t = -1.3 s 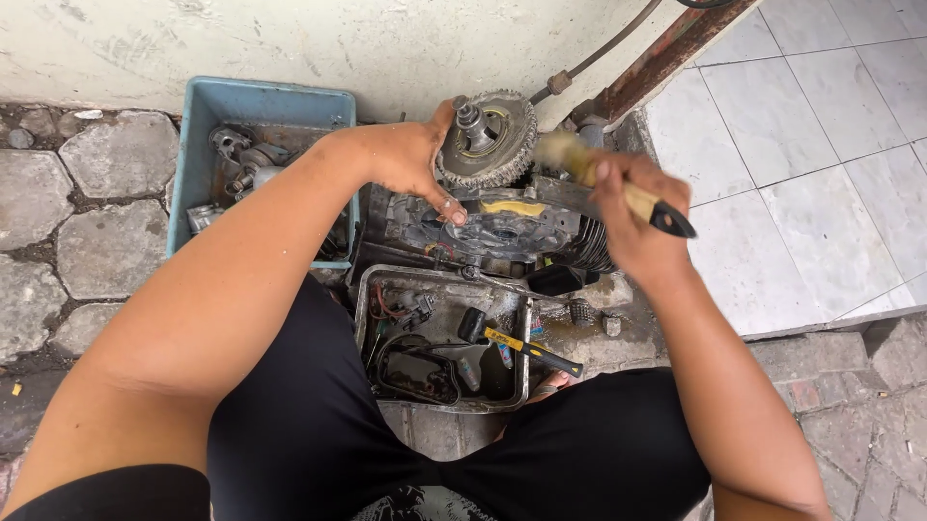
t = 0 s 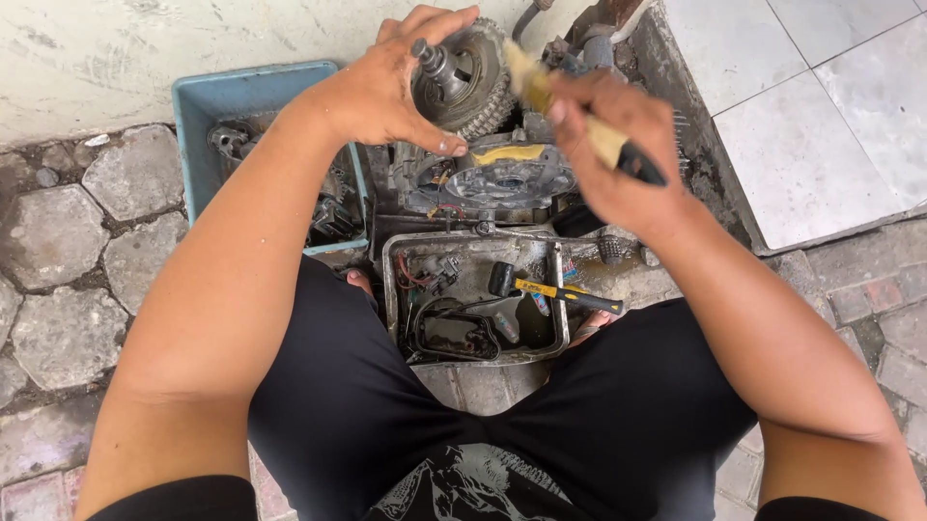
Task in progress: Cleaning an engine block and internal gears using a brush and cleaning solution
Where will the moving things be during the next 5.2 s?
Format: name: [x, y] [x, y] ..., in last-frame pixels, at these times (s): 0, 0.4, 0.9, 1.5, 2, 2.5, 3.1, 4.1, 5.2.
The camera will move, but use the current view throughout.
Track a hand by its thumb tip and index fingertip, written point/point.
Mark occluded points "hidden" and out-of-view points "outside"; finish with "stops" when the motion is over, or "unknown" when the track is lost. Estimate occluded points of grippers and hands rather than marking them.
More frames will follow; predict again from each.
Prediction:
wooden paintbrush with black tip: [584, 119] [620, 82] [633, 72] [631, 69] [647, 72] [639, 74] [629, 88] [639, 63] [614, 82]
left hand: [460, 148]/[477, 13] [460, 142]/[470, 12] [461, 148]/[471, 13] [460, 148]/[472, 13] [462, 148]/[474, 14] [461, 150]/[474, 13] [461, 148]/[473, 14] [476, 141]/[462, 7] [475, 119]/outside
right hand: [556, 110]/[568, 137] [599, 64]/[580, 63] [619, 48]/[595, 59] [617, 46]/[602, 60] [618, 52]/[604, 65] [610, 51]/[590, 64] [603, 67]/[569, 71] [619, 41]/[594, 49] [594, 69]/[579, 76]

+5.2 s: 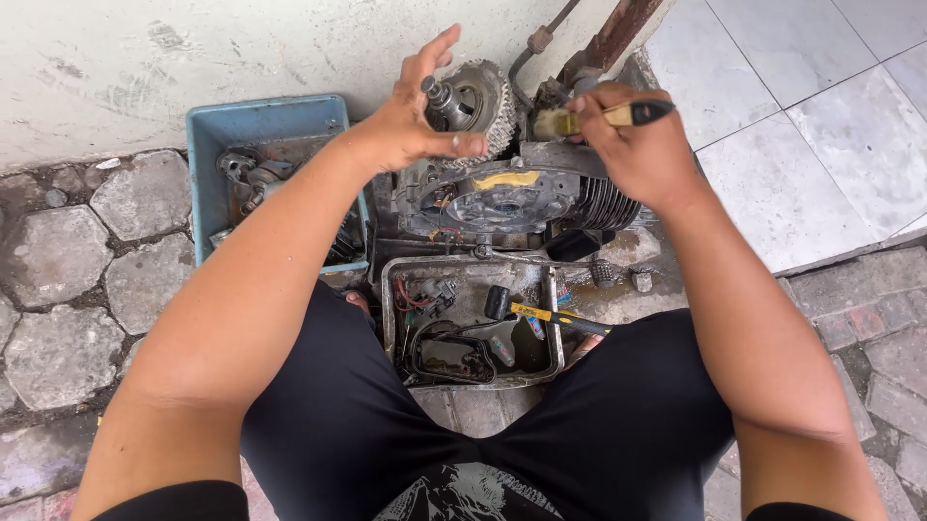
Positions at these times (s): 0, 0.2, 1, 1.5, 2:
wooden paintbrush with black tip: [604, 117] [609, 109] [598, 119] [618, 97] [618, 108]
left hand: [480, 147]/[462, 43] [503, 136]/[448, 77] [465, 169]/[482, 62] [503, 147]/[440, 79] [463, 176]/[476, 65]
right hand: [586, 105]/[573, 111] [600, 85]/[578, 92] [588, 96]/[579, 111] [599, 85]/[573, 91] [584, 93]/[564, 98]

